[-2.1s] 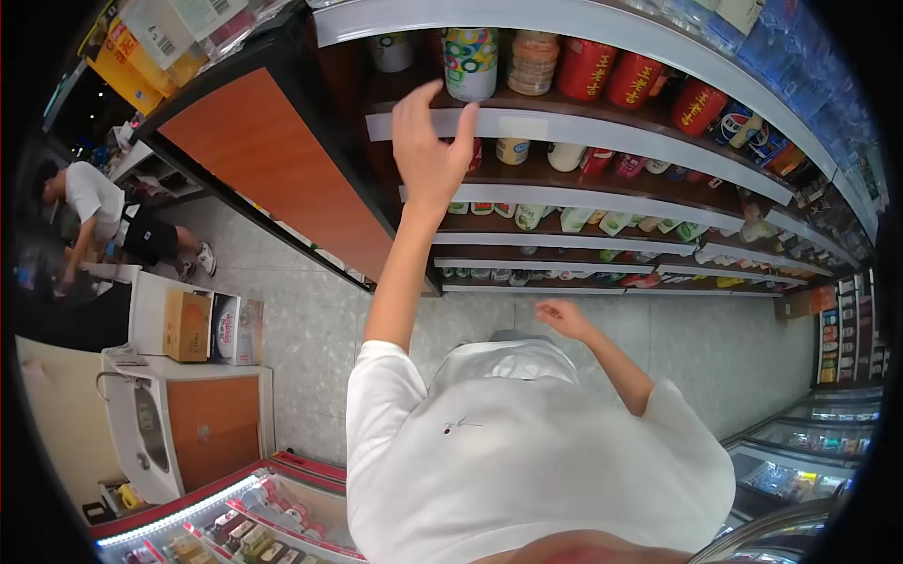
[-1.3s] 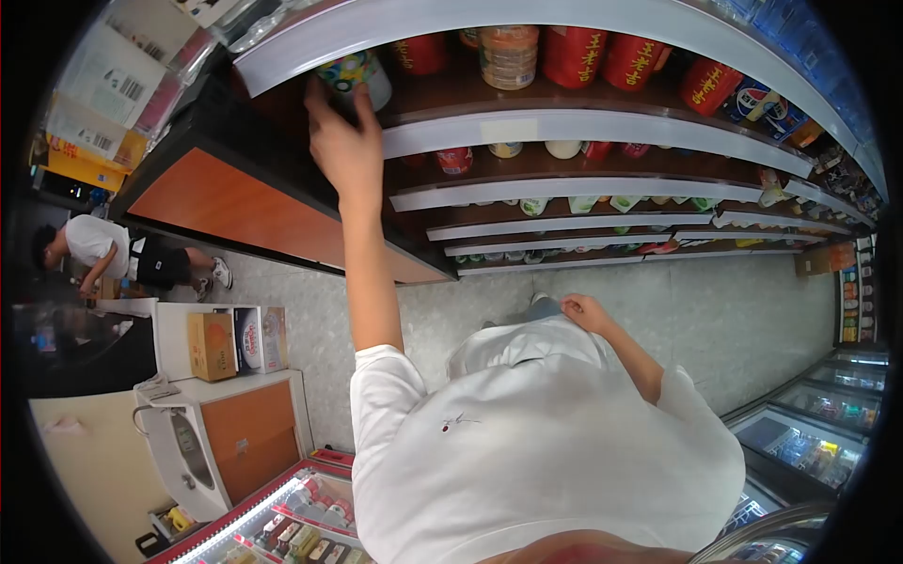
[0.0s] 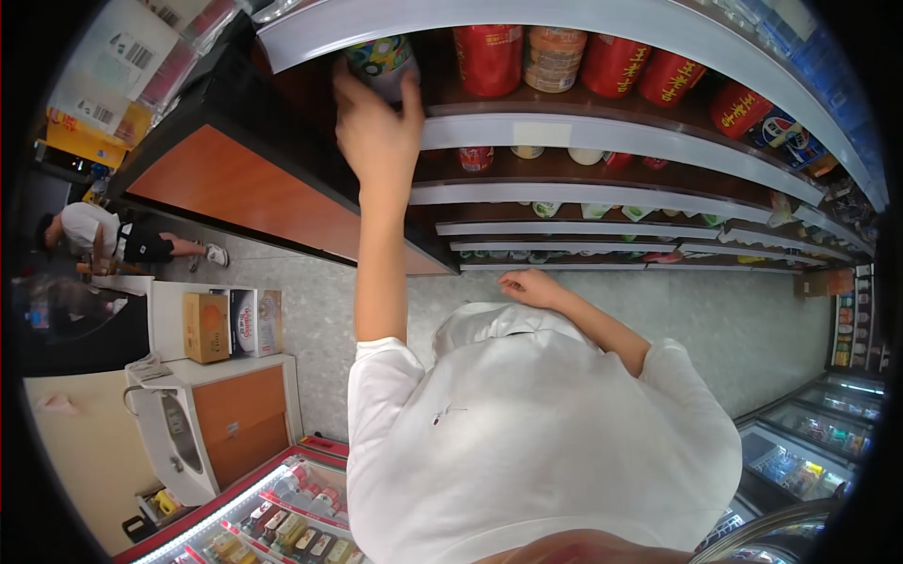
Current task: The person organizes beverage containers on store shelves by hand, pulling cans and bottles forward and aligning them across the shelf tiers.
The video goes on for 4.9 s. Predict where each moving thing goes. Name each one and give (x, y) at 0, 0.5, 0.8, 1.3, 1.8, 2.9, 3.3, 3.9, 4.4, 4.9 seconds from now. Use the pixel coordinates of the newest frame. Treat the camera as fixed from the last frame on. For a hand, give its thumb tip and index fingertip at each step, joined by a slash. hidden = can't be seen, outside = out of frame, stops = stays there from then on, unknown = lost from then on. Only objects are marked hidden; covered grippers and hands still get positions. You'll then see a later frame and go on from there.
white can with colorful circles: (382, 65) (438, 41) (444, 41) (453, 41) stops
red drink can: (488, 59) (488, 59) (490, 53) (381, 61) (373, 61) stops
beige can with blue lid: (553, 59) (553, 59) (553, 59) (551, 58) (548, 45) (457, 61) (504, 52) (515, 45) (525, 39) (525, 39)
orange soda bottle: (512, 41) (512, 41) (512, 41) (512, 41) (512, 41) (530, 65) (561, 70) (462, 55) (437, 60) (430, 58)
left hand: (412, 75)/(349, 59) (445, 45)/(404, 31) (514, 66)/(438, 24) (425, 66)/(337, 48) (461, 74)/(426, 58) (466, 80)/(420, 54) (510, 58)/(476, 25) (467, 67)/(423, 45) (456, 79)/(419, 58) (642, 75)/(588, 20)
right hand: (503, 292)/(501, 283) (504, 297)/(502, 289) (510, 278)/(507, 269) (567, 87)/(582, 66) (525, 48)/(558, 40) (527, 19)/outside (558, 34)/(597, 10) (444, 55)/(473, 9) (645, 487)/(653, 494) (770, 474)/(779, 470)

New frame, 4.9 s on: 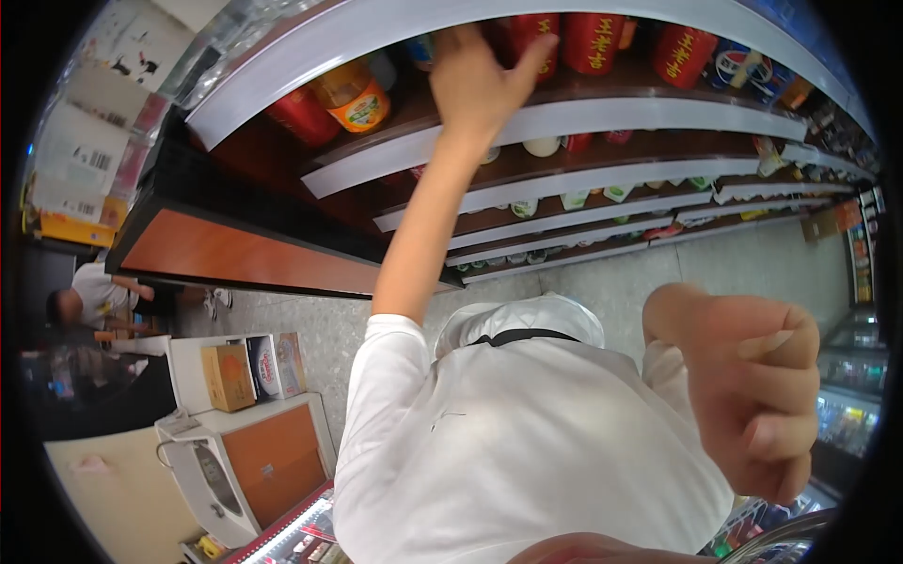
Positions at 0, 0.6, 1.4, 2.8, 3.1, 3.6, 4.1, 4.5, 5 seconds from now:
red herbal tea can: (533, 44) (436, 68) (451, 62) stops
red herbal tea can: (593, 42) (593, 42) (558, 57) (604, 45) (622, 48) (577, 33) (582, 27) hidden hidden
blue and silver can: hidden hidden hidden hidden (573, 23) (544, 49) (545, 43) (529, 41) (529, 41)
left hand: (553, 48)/(481, 11) (466, 74)/(386, 43) (463, 86)/(416, 62) (564, 17)/(542, 0) (581, 27)/(546, 6) (551, 59)/(501, 34) (554, 47)/(497, 4) (595, 32)/(594, 8) (628, 21)/(598, 5)
right hand: (763, 480)/(765, 484) (488, 29)/outside (550, 65)/(587, 33) (588, 46)/(634, 19) (608, 51)/(652, 27) (567, 54)/(598, 13) (610, 62)/(613, 52) (698, 94)/(700, 90) (711, 98)/(714, 88)

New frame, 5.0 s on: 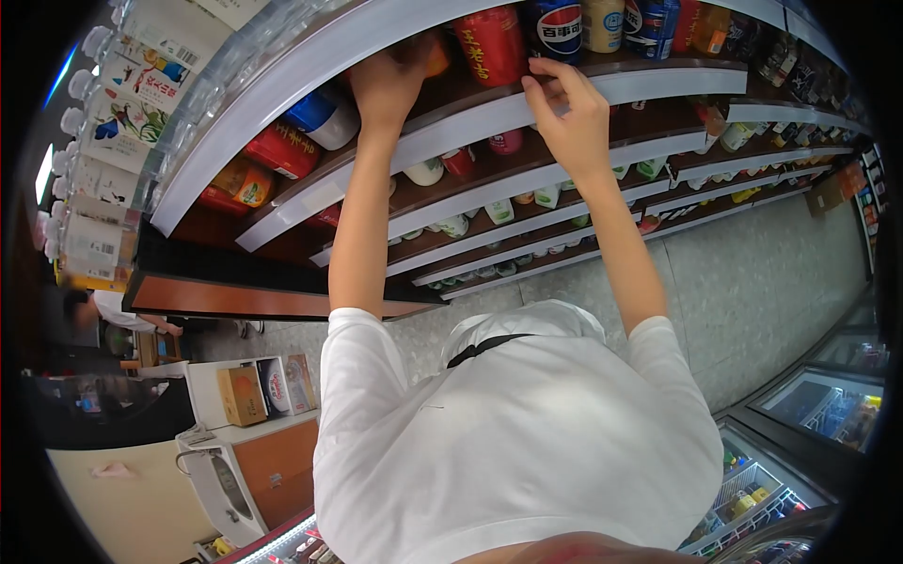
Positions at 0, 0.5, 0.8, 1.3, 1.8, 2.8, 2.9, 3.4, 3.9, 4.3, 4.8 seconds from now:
red herbal tea can: (490, 45) (434, 57) (410, 61) (406, 67) (403, 74) stops
orange soda bottle: (427, 56) (375, 92) (376, 90) (394, 81) (413, 71) hidden hidden (444, 44) (444, 44) hidden hidden
blue Pepsi can: hidden hidden hidden hidden (492, 39) (408, 74) (401, 78) (374, 90) (363, 97) (365, 108) (365, 108)
black Pepsi can: (556, 28) (556, 28) (556, 28) (556, 28) (556, 28) (556, 28) (556, 28) (556, 28) (499, 41) (458, 53) (458, 53)
left hand: (431, 40)/(402, 38) (386, 90)/(336, 81) (394, 94)/(331, 77) (422, 93)/(352, 65) (435, 84)/(412, 82) (401, 104)/(360, 84) (406, 108)/(350, 85) (401, 106)/(347, 84) (411, 104)/(353, 88) (458, 72)/(414, 56) (452, 76)/(415, 63)
right hand: (526, 82)/(533, 68) (439, 68)/(458, 42) (426, 57)/(435, 41) (447, 8)/outside (473, 55)/(491, 12) (378, 97)/(388, 40) (371, 101)/(380, 44) (531, 73)/(551, 40) (475, 60)/(517, 12) (494, 17)/outside (493, 22)/(478, 8)

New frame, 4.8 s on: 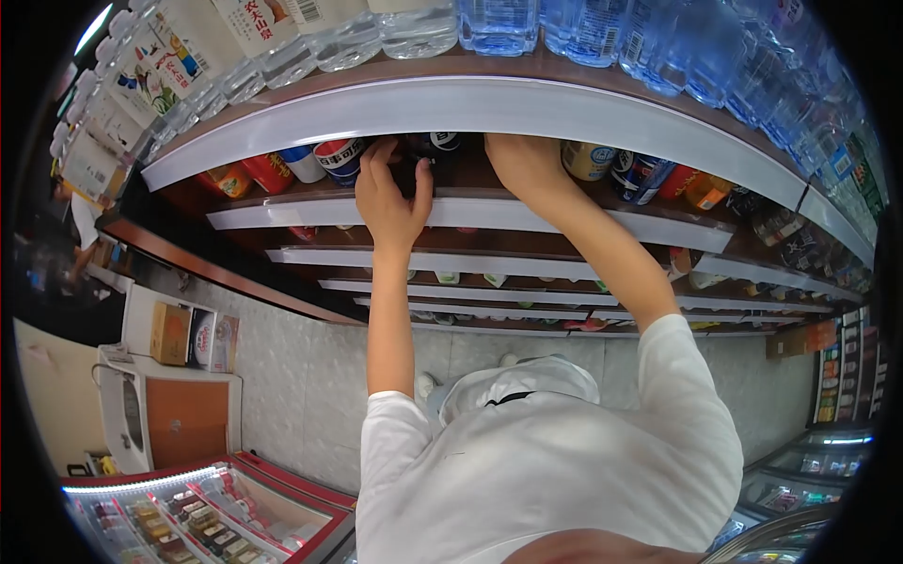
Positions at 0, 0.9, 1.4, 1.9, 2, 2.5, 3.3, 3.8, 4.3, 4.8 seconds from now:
black Pepsi can: hidden (526, 165) (534, 167) (535, 170) (538, 174) (458, 160) (448, 147) (442, 139) stops
soy milk bottle: (587, 159) (587, 159) (587, 159) (587, 159) (587, 159) (587, 159) (587, 159) (600, 160) (573, 159) (508, 156)
blue Pepsi can: (639, 176) (639, 176) (639, 176) (639, 176) (639, 176) (639, 176) (639, 176) (639, 176) (639, 176) (600, 146)
left hand: (424, 161)/(395, 139) (477, 139)/(460, 134) (472, 153)/(460, 152) (477, 157)/(465, 152) (479, 156)/(465, 146) (463, 171)/(432, 120) (516, 165)/(503, 129) (603, 154)/(574, 109) (588, 149)/(544, 116) (522, 151)/(473, 121)
right hand: (485, 119)/(477, 99) (507, 153)/(541, 128) (507, 172)/(565, 130) (507, 170)/(557, 149) (507, 171)/(556, 146) (458, 172)/(478, 127) (548, 276)/(548, 265) (612, 268)/(610, 257) (664, 223)/(673, 210) (596, 155)/(618, 143)

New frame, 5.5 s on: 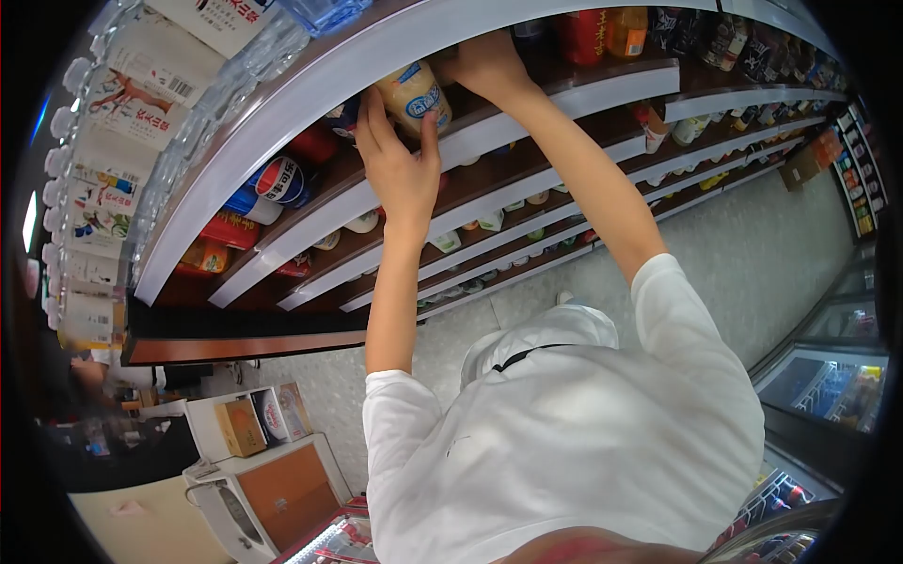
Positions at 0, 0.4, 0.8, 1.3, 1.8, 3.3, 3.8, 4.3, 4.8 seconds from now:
soy milk bottle: (415, 97) (441, 86) (476, 60) stops
soy milk bottle: (499, 56) (530, 52) (532, 52) (539, 48) (535, 50) (517, 58) (482, 71) (499, 59) (538, 43)
left hand: (432, 116)/(373, 88) (457, 98)/(401, 67) (491, 60)/(449, 26) (478, 28)/(466, 10) (469, 30)/(451, 16) (470, 29)/(454, 13) (437, 58)/(400, 50) (431, 57)/(364, 49) (423, 59)/(351, 52)
right hand: (424, 61)/(441, 30) (517, 59)/(548, 15) (520, 61)/(550, 16) (520, 66)/(553, 19) (516, 72)/(543, 16) (507, 73)/(527, 24) (480, 86)/(491, 31) (484, 83)/(489, 34) (455, 11)/outside

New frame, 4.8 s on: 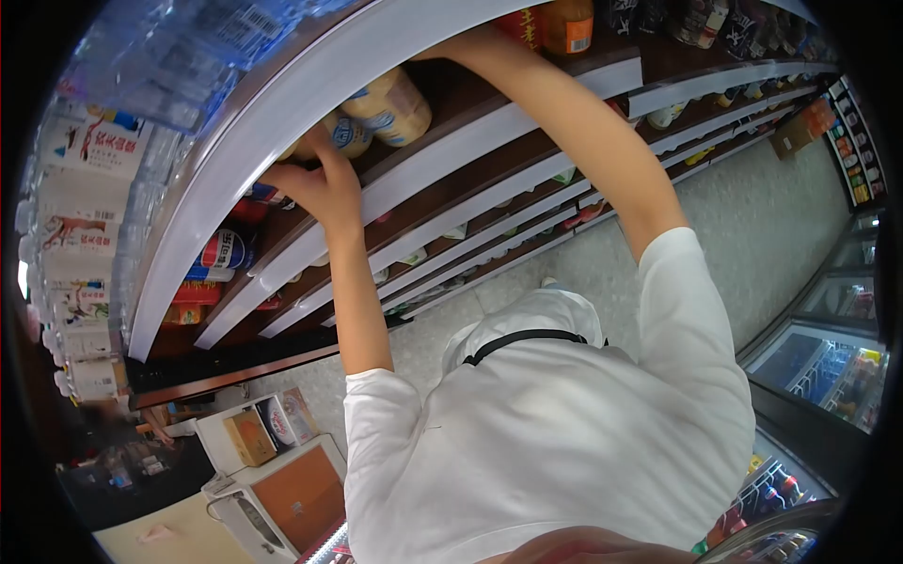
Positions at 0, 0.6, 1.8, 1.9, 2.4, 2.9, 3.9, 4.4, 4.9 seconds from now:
soy milk bottle: (389, 107) (389, 107) (389, 107) (389, 107) (389, 107) (389, 107) (416, 87) (351, 108) (358, 102)
soy milk bottle: (299, 147) (317, 137) (322, 124) (324, 128) (337, 137) (336, 141) (353, 109) (309, 134) (316, 155)
left hand: (316, 118)/(242, 131) (342, 111)/(253, 120) (343, 125)/(271, 119) (350, 134)/(264, 136) (351, 149)/(276, 155) (351, 161)/(285, 154) (360, 161)/(321, 138) (345, 176)/(284, 163) (441, 34)/(404, 14)
right hand: (359, 36)/(352, 16) (369, 25)/outside (365, 93)/(344, 75) (338, 84)/(323, 67) (332, 66)/(325, 47) (341, 52)/(342, 34) (408, 114)/(433, 43) (360, 161)/(360, 107) (555, 112)/(558, 88)

